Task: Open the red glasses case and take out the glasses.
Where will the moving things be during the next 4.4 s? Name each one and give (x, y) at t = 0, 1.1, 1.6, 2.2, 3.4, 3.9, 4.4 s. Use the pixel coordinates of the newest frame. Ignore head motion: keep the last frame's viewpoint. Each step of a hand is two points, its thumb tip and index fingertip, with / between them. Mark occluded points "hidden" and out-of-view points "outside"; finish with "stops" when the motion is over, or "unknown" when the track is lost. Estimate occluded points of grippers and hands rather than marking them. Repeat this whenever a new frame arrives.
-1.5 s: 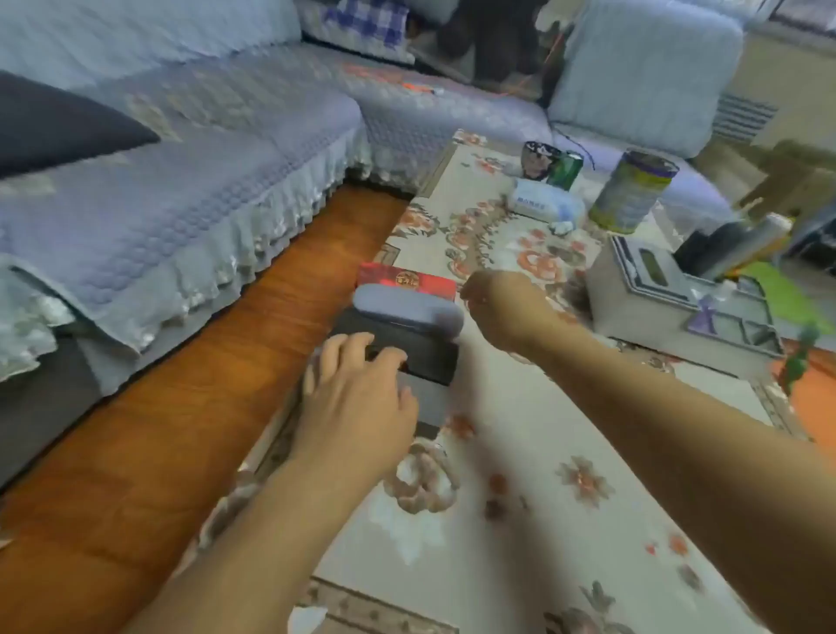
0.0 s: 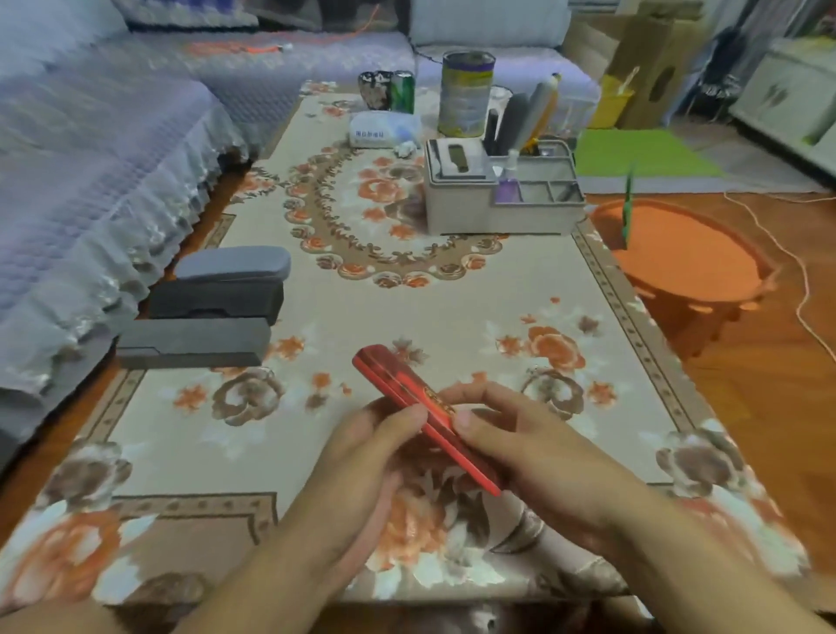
red glasses case: (428, 417) (399, 392) (390, 392) (339, 385) (211, 384) stops
red-framed glasses: hidden (408, 402) (407, 407) (475, 356) (407, 336) (352, 399) (308, 457)
left hand: (425, 411)/(450, 407) (406, 417)/(414, 389) (422, 446)/(417, 397) (306, 396)/(319, 372) (335, 500)/(355, 474) (282, 428)/(288, 427) (228, 457)/(248, 448)
right hand: (450, 420)/(436, 405) (459, 351)/(452, 390) (426, 409)/(410, 400) (484, 368)/(475, 365) (401, 345)/(409, 337) (349, 412)/(352, 402) (355, 449)/(342, 430)

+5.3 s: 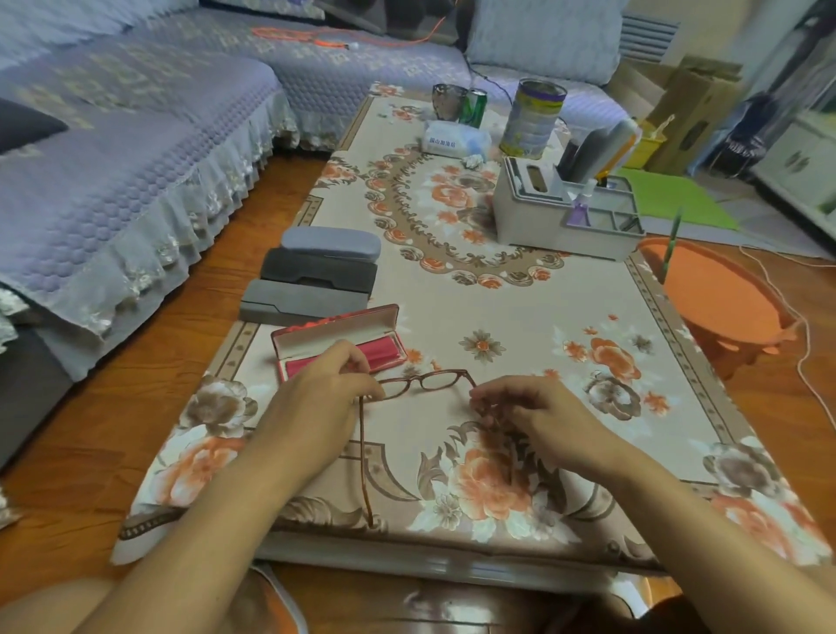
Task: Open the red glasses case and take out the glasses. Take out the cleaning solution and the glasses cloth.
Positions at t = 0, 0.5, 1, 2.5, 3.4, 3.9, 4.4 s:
purple spray bottle: (579, 209) (579, 209) (577, 210) (592, 376) (603, 363) (590, 360) (592, 359)
clear bottle cap: (588, 187) (588, 187) hidden (638, 319) (600, 297) stops
left hand: (346, 403)/(380, 399) (519, 292)/(516, 259) (502, 329)/(491, 277) (612, 389)/(607, 378) (577, 380)/(573, 348) (402, 352)/(399, 348) (380, 338)/(378, 343)
right hand: (519, 410)/(473, 396) (607, 295)/(586, 284) (579, 183)/(581, 189) (635, 317)/(626, 305) (607, 361)/(606, 340) (593, 356)/(590, 338) (589, 353)/(587, 334)

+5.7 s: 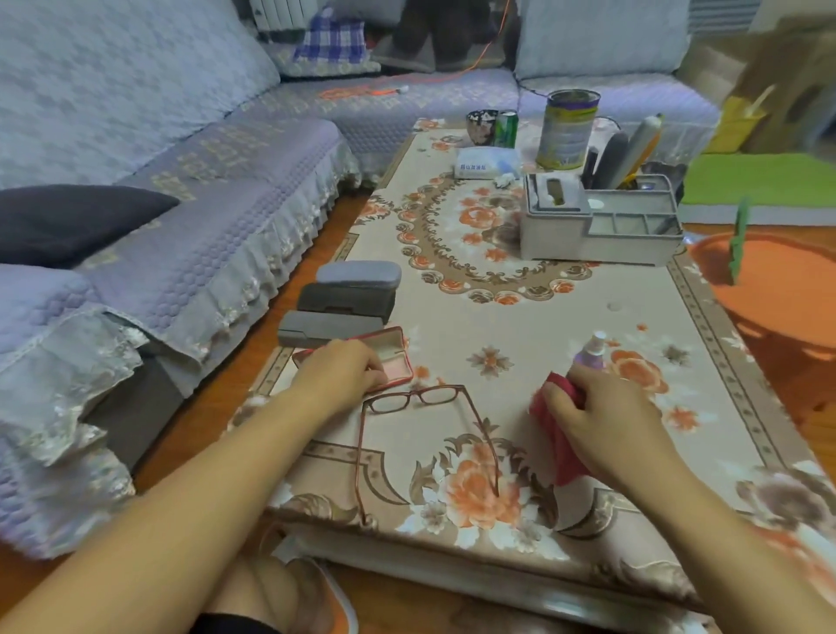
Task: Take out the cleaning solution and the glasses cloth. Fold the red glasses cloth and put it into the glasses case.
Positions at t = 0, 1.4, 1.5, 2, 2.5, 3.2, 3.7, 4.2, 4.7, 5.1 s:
red glasses cloth: (559, 425) (780, 473) (760, 478) (633, 536) (708, 515) (571, 463) (596, 450) (598, 423) (568, 424) (561, 409)
pink glasses cloth: (389, 373) (548, 489) stops
left hand: (383, 375)/(382, 378) (618, 390)/(599, 369) (649, 389)/(659, 393) (544, 384)/(553, 403) (590, 453)/(587, 454) (505, 393)/(516, 380) (474, 376)/(482, 368) (468, 371)/(527, 379) (442, 355)/(487, 381) (451, 348)/(473, 355)
right hand: (552, 383)/(574, 417) (703, 372)/(677, 367) (666, 368)/(641, 368) (575, 426)/(541, 447) (625, 361)/(591, 366) (597, 416)/(581, 410) (649, 403)/(639, 380) (657, 385)/(638, 385) (629, 397)/(612, 391) (635, 374)/(610, 375)

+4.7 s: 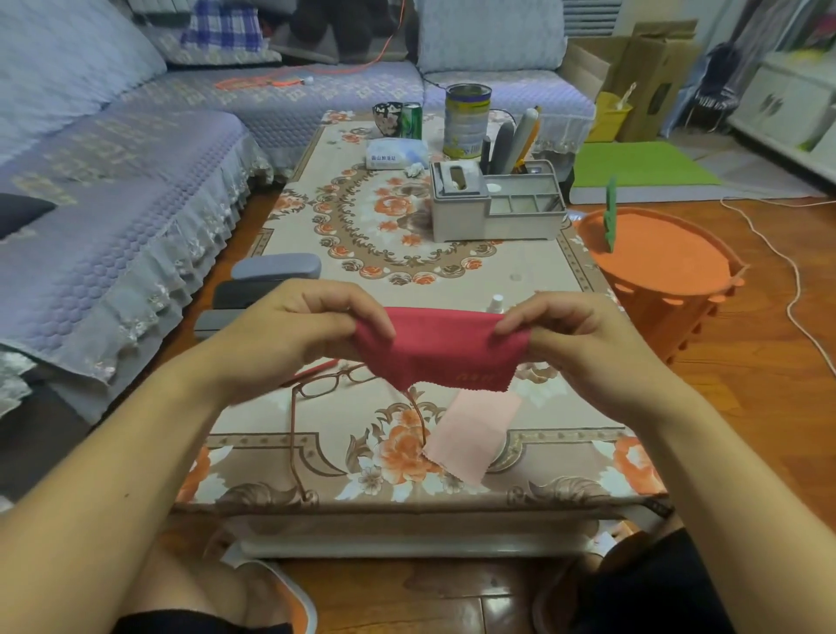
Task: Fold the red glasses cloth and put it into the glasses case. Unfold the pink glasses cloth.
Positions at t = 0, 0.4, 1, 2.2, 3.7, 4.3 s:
red glasses cloth: (443, 348) (436, 337) (391, 347) (268, 364) (276, 366) (276, 366)
pink glasses cloth: (473, 433) (473, 433) (473, 433) (473, 433) (472, 428) (452, 425)
left hand: (355, 324)/(392, 337) (360, 314)/(380, 318) (336, 337)/(338, 311) (239, 378)/(242, 370) (436, 400)/(452, 396) (446, 388)/(456, 390)
right hand: (513, 339)/(497, 334) (514, 318)/(493, 321) (455, 335)/(442, 310) (317, 343)/(322, 344) (497, 393)/(506, 401) (471, 313)/(464, 321)

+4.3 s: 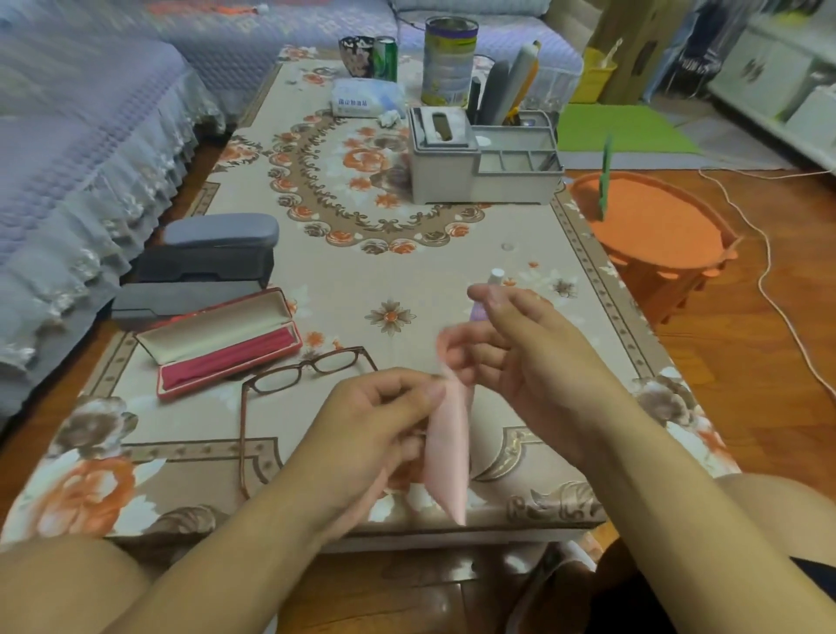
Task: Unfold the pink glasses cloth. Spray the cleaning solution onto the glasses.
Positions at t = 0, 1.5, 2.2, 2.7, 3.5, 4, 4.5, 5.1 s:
red-framed glasses: (306, 369) (306, 369) (308, 368) (360, 348) (435, 351) (437, 343) (462, 343) (479, 340)
purple spray bottle: (485, 301) (485, 301) (487, 312) (499, 381) (551, 430) (554, 416) (517, 401) (602, 380)
pink glasses cloth: (448, 438) (288, 320) (310, 324) stops
left hand: (441, 393)/(454, 394) (182, 320)/(211, 313) (243, 416)/(262, 388) (307, 351)/(313, 331) (389, 348)/(395, 328) (387, 345)/(393, 321) (406, 355)/(403, 340) (424, 340)/(430, 322)
right hand: (475, 296)/(462, 304) (387, 296)/(343, 292) (472, 310)/(483, 284) (477, 397)/(451, 302) (535, 404)/(494, 301) (502, 393)/(524, 301) (485, 398)/(490, 316) (573, 383)/(594, 294)

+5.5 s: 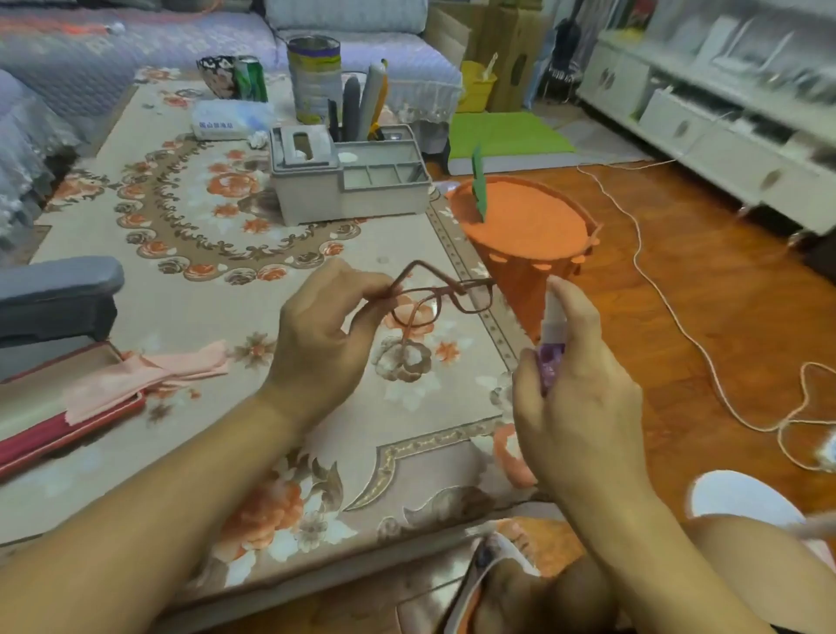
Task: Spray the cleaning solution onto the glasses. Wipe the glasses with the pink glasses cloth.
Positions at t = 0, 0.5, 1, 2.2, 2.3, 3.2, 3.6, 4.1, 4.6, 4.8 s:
red-framed glasses: (443, 297) (466, 303) (424, 291) (424, 306) (422, 305) (173, 375) (192, 365) (139, 358) (70, 339) (43, 323)
purple spray bottle: (551, 353) (595, 349) (510, 382) (535, 368) (548, 364) (315, 219) (296, 225) (288, 222) stops
left hand: (384, 291)/(384, 285) (403, 293)/(403, 288) (371, 302)/(377, 301) (370, 316)/(378, 319) (367, 317)/(374, 320) (122, 354)/(122, 333) (143, 352)/(142, 330) (80, 342)/(81, 323) (5, 333)/outside outside
right hand: (527, 357)/(553, 282) (557, 348)/(603, 274) (476, 381)/(489, 299) (496, 356)/(520, 299) (505, 351)/(544, 285) (338, 220)/(342, 209) (315, 238)/(328, 206) (359, 266)/(343, 252) (293, 254)/(288, 234) (276, 330)/(276, 331)

